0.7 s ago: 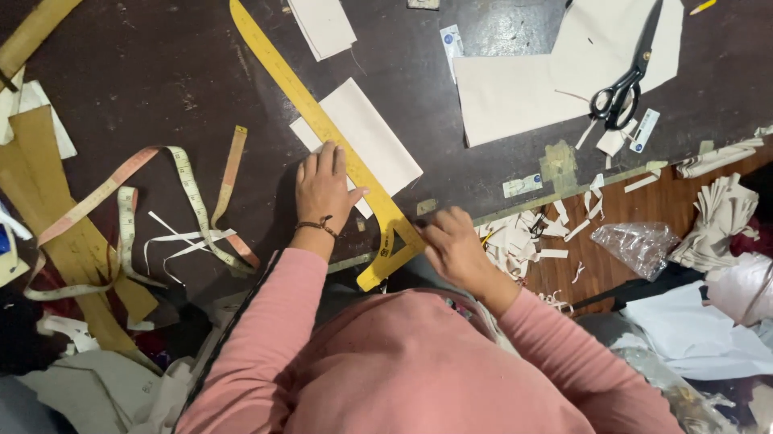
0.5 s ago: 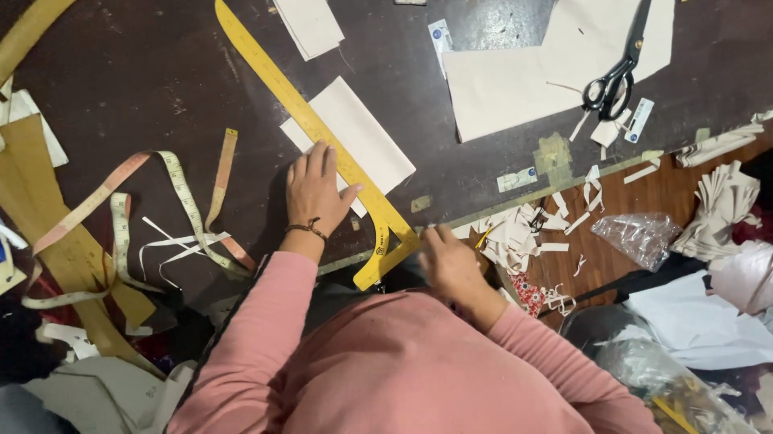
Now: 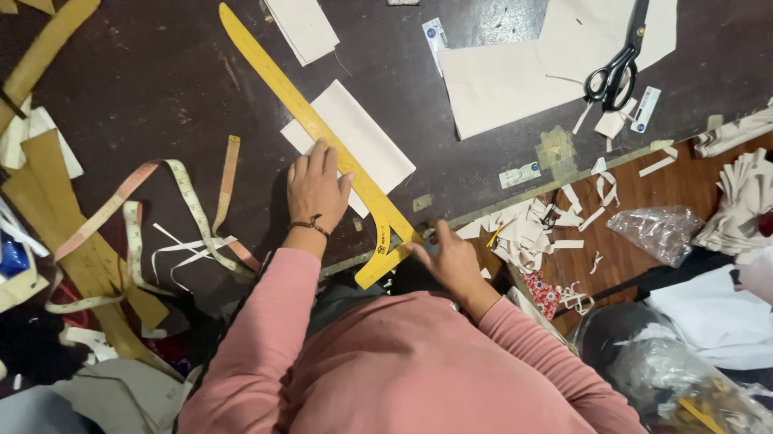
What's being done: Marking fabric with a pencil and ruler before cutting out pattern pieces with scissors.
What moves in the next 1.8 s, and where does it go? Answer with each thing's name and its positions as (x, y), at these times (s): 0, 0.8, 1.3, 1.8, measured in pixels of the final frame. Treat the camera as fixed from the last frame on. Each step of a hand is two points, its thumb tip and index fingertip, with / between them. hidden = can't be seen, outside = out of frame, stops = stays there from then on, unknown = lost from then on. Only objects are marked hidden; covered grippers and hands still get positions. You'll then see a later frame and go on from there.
yellow L-shaped tailor's ruler: (330, 145) (357, 141) stops
left hand: (353, 175)/(333, 149) (365, 159)/(354, 131) (375, 162)/(345, 126) (375, 159)/(344, 125)
right hand: (406, 248)/(425, 229) (449, 232)/(455, 229) stops

